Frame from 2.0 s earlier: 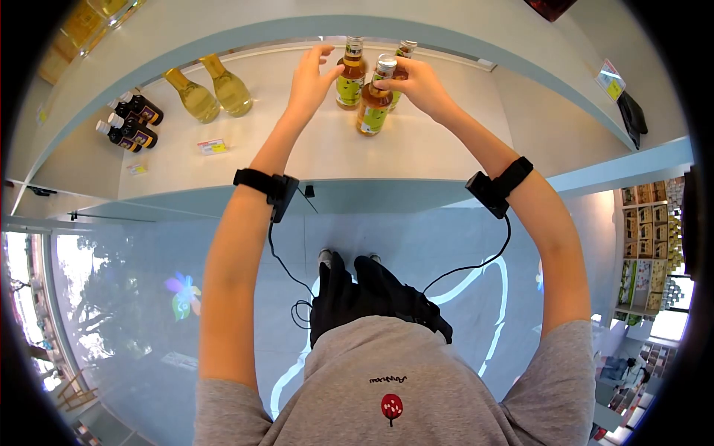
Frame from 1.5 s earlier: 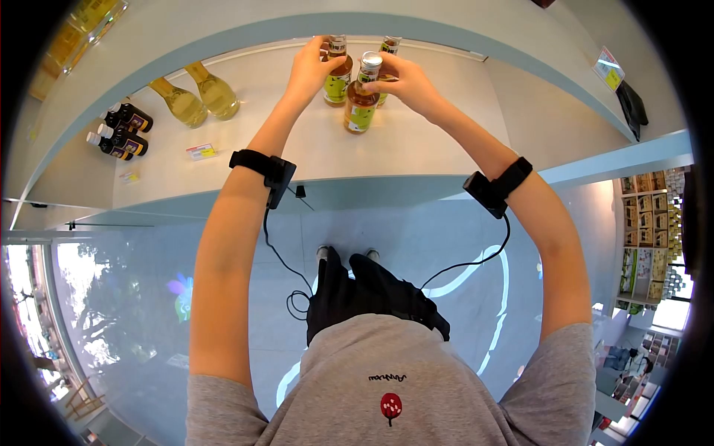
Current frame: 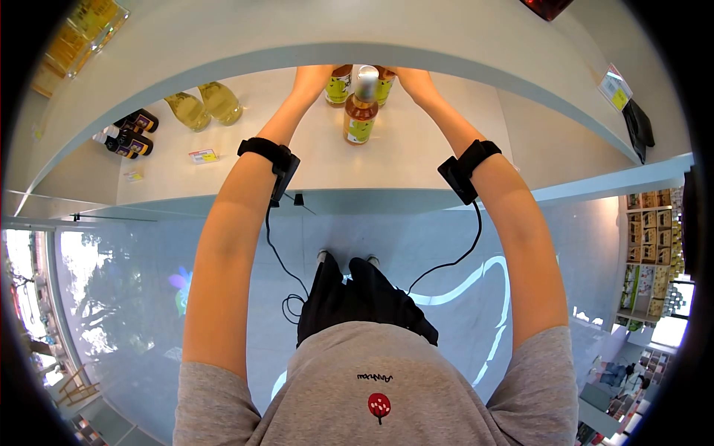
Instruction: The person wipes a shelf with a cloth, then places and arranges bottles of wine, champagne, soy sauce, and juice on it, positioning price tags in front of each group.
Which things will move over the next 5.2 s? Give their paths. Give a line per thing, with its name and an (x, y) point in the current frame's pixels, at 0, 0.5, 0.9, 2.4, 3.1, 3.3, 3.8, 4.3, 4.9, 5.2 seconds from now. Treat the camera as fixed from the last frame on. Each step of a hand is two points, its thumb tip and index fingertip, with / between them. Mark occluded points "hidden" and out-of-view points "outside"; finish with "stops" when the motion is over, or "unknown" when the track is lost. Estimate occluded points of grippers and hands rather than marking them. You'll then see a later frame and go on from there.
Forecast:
white and yellow price tag: hidden (505, 165) (505, 165) (505, 165) (505, 165) (504, 165) (463, 169) (358, 153) (358, 146) (358, 146)
left hand: (345, 54)/(340, 49) (338, 143)/(333, 117) (346, 149)/(344, 120) (392, 186)/(397, 179) (416, 203)/(422, 198) (415, 209)/(420, 205) (392, 209)/(392, 195) (344, 172)/(339, 154) (345, 169)/(342, 147) (345, 170)/(342, 147)
right hand: (380, 56)/(385, 53) (381, 135)/(395, 112) (348, 136)/(370, 116) (513, 195)/(512, 192) (517, 181)/(523, 170) (518, 174)/(522, 163) (478, 181)/(478, 182) (374, 152)/(373, 146) stops

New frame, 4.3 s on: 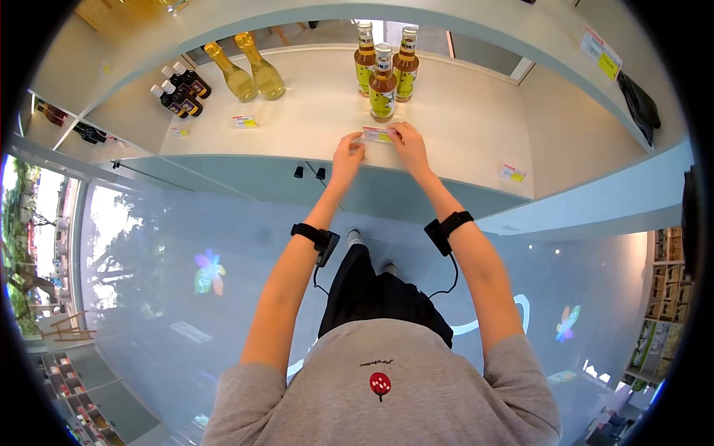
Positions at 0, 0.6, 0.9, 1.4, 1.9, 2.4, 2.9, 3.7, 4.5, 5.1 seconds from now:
left hand: (363, 148)/(361, 133) (365, 148)/(365, 128) (365, 149)/(365, 128) (354, 120)/(344, 105) (372, 96)/(356, 76) (374, 94)/(360, 75) (371, 93)/(356, 74) (365, 88)/(358, 75) (366, 85)/(358, 74) (375, 116)/(374, 97)
right hand: (391, 133)/(391, 128) (394, 133)/(397, 131) (392, 135)/(397, 133) (414, 116)/(422, 109) (395, 99)/(415, 79) (397, 95)/(416, 79) (397, 95)/(418, 82) (393, 93)/(415, 82) (396, 94)/(415, 82) (387, 117)/(391, 97)

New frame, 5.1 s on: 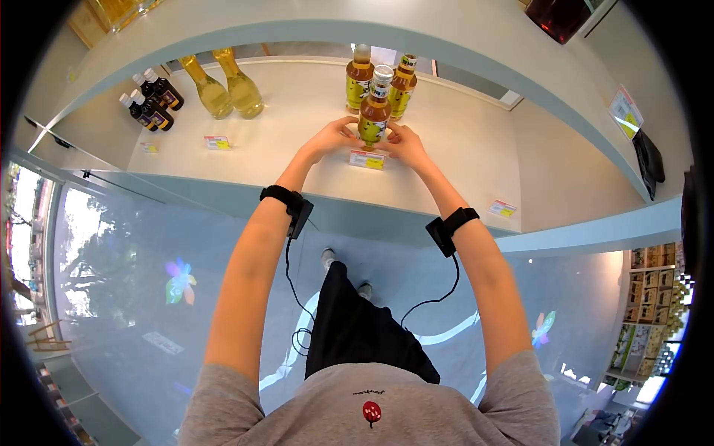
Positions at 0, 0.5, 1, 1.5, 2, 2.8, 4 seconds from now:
white and yellow price tag: (502, 209) (502, 209) (502, 209) (502, 209) (502, 209) (502, 209) (487, 192)
left hand: (363, 146)/(362, 123) (366, 141)/(362, 117) (341, 146)/(341, 138) (343, 172)/(348, 157) (340, 171)/(346, 153) (339, 170)/(344, 153) (474, 210)/(475, 183)
right hand: (375, 146)/(381, 122) (375, 141)/(385, 125) (389, 154)/(393, 144) (378, 167)/(384, 163) (376, 164)/(383, 159) (375, 163)/(382, 159) (497, 208)/(502, 195)

